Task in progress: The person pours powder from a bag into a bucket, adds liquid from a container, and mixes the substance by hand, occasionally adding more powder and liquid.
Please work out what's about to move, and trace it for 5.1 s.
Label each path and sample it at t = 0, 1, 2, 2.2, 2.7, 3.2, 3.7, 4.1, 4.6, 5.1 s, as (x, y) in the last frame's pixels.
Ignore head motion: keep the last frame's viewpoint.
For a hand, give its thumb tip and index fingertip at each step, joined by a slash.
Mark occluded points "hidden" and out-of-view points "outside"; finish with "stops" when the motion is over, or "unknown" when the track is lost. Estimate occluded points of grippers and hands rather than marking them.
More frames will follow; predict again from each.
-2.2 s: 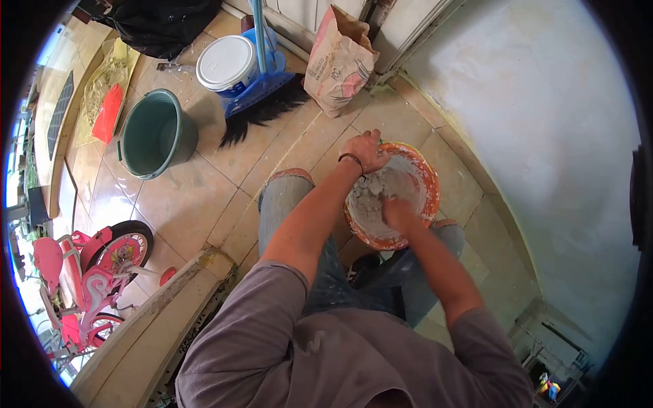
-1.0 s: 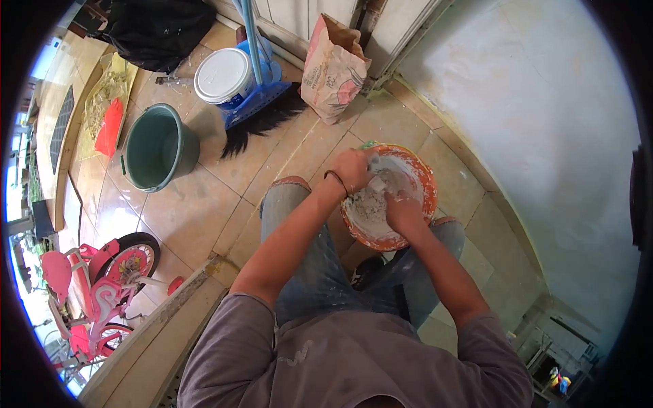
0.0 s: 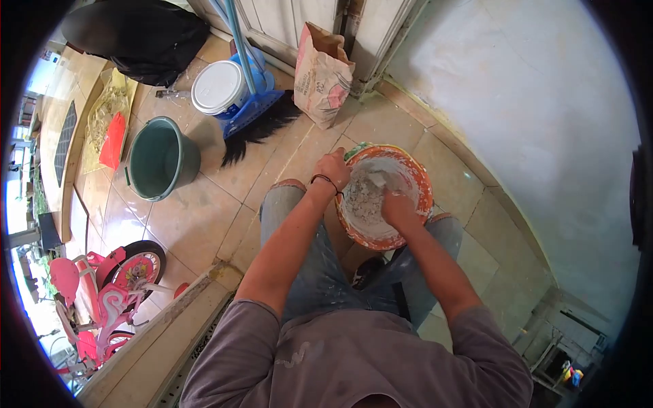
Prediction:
green plastic bucket: (161, 159) (161, 159) (182, 164) (183, 157) (241, 143) (337, 155) (353, 159) (355, 166) (362, 167) (369, 172)
plaster-covered putty knife: (381, 184) (370, 209) (385, 213) (393, 212) (391, 210) (395, 220) stops
left hand: (349, 168)/(341, 158) (168, 170)/(183, 164) (189, 208)/(189, 205) (185, 210)/(182, 208) (217, 221)/(215, 211) (288, 214)/(289, 200) (303, 211)/(297, 192) (308, 212)/(297, 186) (318, 215)/(299, 180) (327, 220)/(305, 182)
right hand: (389, 206)/(388, 195) (383, 222)/(382, 218) (396, 221)/(395, 218) (403, 219)/(402, 216) (404, 220)/(404, 215) (405, 226)/(402, 231) stops

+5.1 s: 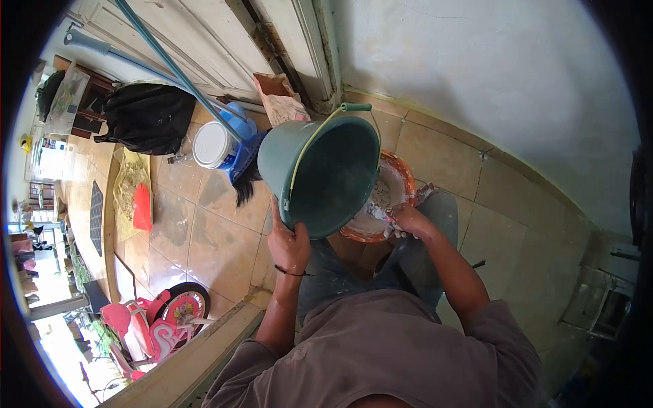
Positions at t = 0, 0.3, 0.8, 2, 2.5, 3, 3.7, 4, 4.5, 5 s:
green plastic bucket: (322, 176) (318, 173) (316, 172) (235, 179) (230, 217) (236, 225) stops
plaster-covered putty knife: (381, 213) (381, 212) (379, 212) (365, 201) (360, 201) (369, 195) (367, 196) (361, 203) (357, 214) (361, 210)
left hand: (298, 222)/(274, 198) (291, 220)/(270, 198) (290, 220)/(277, 202) (230, 227)/(227, 222) (235, 251)/(234, 251) (248, 254)/(249, 255) (258, 215)/(236, 211) (330, 176)/(320, 178) (324, 173)/(318, 174) (325, 174)/(318, 172)
right hand: (394, 217)/(391, 221) (395, 215)/(392, 220) (390, 211)/(390, 218) (372, 212)/(373, 211) (369, 204)/(368, 201) (374, 208)/(377, 204) (379, 198)/(379, 195) (369, 201)/(371, 199) (366, 223)/(365, 219) (367, 218)/(368, 214)

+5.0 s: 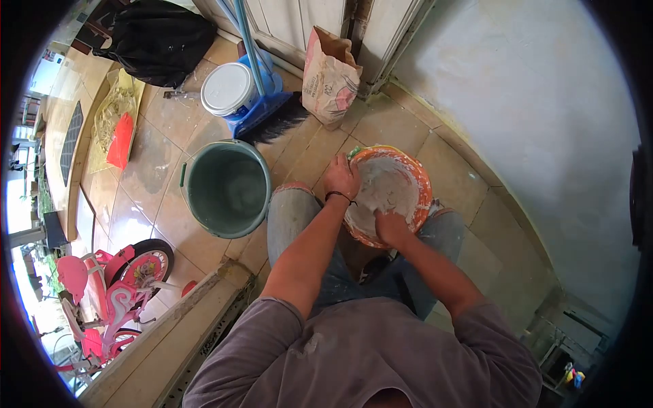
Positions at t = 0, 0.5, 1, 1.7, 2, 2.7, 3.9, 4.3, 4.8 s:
plaster-covered putty knife: (375, 210) (370, 210) (394, 186) (380, 194) (386, 197) (377, 202) (388, 184) (370, 212) (371, 214)
right hand: (380, 220)/(380, 216) (382, 220)/(380, 217) (399, 194)/(400, 193) (387, 203)/(386, 197) (395, 207)/(395, 203) (384, 214)/(381, 207) (399, 194)/(398, 192) (377, 219)/(379, 217) (383, 222)/(382, 219)

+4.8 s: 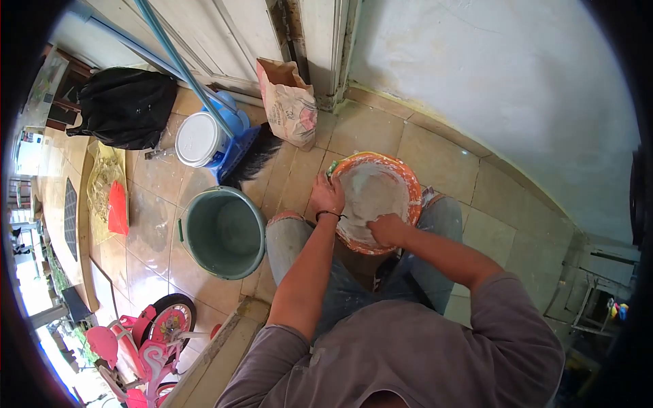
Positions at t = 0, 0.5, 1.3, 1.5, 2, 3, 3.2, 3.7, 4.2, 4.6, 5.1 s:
plaster-covered putty knife: (364, 222) (366, 224) (358, 215) (380, 219) (379, 220) (378, 211) (369, 220) (364, 213) (363, 188) (365, 220) (367, 206)
right hand: (378, 228)/(377, 225) (381, 231)/(381, 229) (367, 227)/(366, 223) (394, 226)/(395, 224) (386, 226)/(388, 223) (389, 212)/(389, 209) (380, 217)/(381, 213) (370, 209)/(372, 207) (372, 190)/(374, 189) (376, 231)/(375, 228) (380, 214)/(376, 208)

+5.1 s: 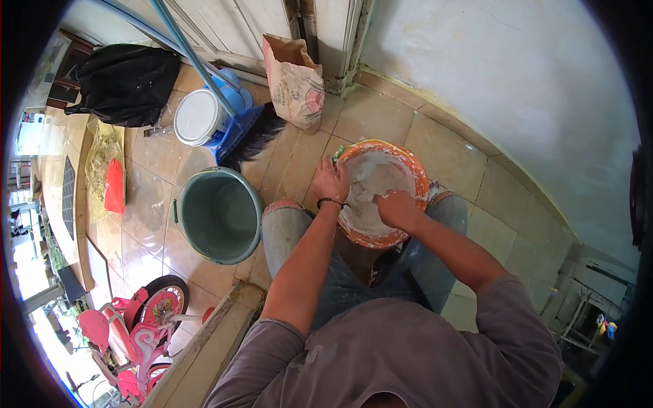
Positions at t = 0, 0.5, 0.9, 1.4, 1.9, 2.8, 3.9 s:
plaster-covered putty knife: (370, 197) (366, 189) (370, 195) (370, 199) (383, 218) (376, 227) (382, 212)
right hand: (384, 206)/(379, 200) (379, 203)/(376, 190) (381, 210)/(376, 197) (381, 211)/(377, 201) (389, 226)/(391, 223) (379, 226)/(381, 223) (395, 214)/(395, 211)

